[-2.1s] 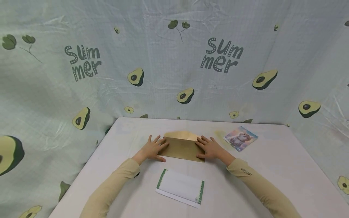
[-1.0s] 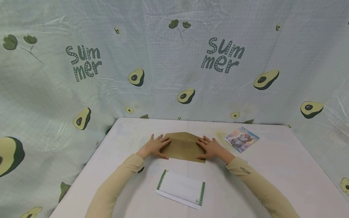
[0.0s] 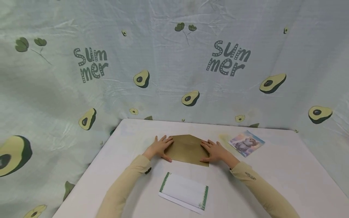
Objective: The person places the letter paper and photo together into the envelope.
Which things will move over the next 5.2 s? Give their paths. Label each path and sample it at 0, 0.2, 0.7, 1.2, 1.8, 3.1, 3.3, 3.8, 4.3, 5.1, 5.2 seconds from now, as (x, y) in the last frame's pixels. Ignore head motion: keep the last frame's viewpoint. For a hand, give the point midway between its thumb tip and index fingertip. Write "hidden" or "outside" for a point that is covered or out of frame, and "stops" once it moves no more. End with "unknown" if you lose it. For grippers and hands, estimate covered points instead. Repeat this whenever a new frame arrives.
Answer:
right hand: (197, 151) (198, 152) (198, 152) (198, 152) (198, 152) (201, 166) (209, 165) (234, 148) (246, 140) (250, 139) (250, 140)

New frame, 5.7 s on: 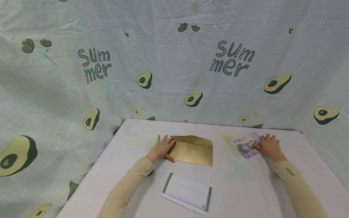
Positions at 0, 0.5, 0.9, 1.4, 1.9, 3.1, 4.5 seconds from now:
photo of a furry animal: (249, 145) (250, 144) (250, 145) (249, 146) (243, 141) (223, 135) (210, 135)
right hand: (256, 143) (258, 140) (263, 142) (262, 141) (256, 139) (236, 134) (222, 133)

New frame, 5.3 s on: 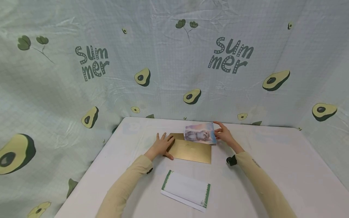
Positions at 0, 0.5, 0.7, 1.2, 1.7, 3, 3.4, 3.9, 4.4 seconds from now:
photo of a furry animal: (200, 133) (195, 134) (193, 134) (191, 138) (191, 140) stops
right hand: (212, 128) (205, 128) (204, 128) (200, 131) (201, 135) (199, 139) (200, 141) stops

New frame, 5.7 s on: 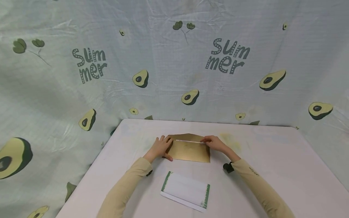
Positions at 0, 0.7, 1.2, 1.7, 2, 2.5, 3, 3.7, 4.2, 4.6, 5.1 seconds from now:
folded white letter paper with green borders: (185, 191) (185, 191) (185, 191) (185, 191) (185, 191) (185, 191) (185, 191) (185, 190) (186, 187) (190, 185) (197, 179)
right hand: (201, 142) (201, 143) (203, 146) (204, 152) (201, 160) (198, 173) (197, 183) (199, 187) (199, 184) (204, 178) (211, 170)

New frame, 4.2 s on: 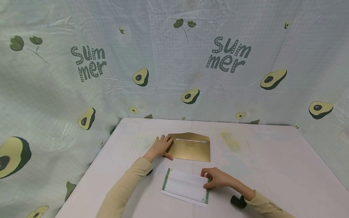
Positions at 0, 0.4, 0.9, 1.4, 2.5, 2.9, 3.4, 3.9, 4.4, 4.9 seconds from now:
folded white letter paper with green borders: (186, 186) (190, 184) (197, 178) (203, 173) (207, 155) (209, 150) (210, 145) (207, 140) (203, 135) (205, 130)
right hand: (200, 183) (204, 177) (211, 169) (217, 163) (222, 147) (223, 143) (225, 138) (220, 133) (217, 128) (218, 123)

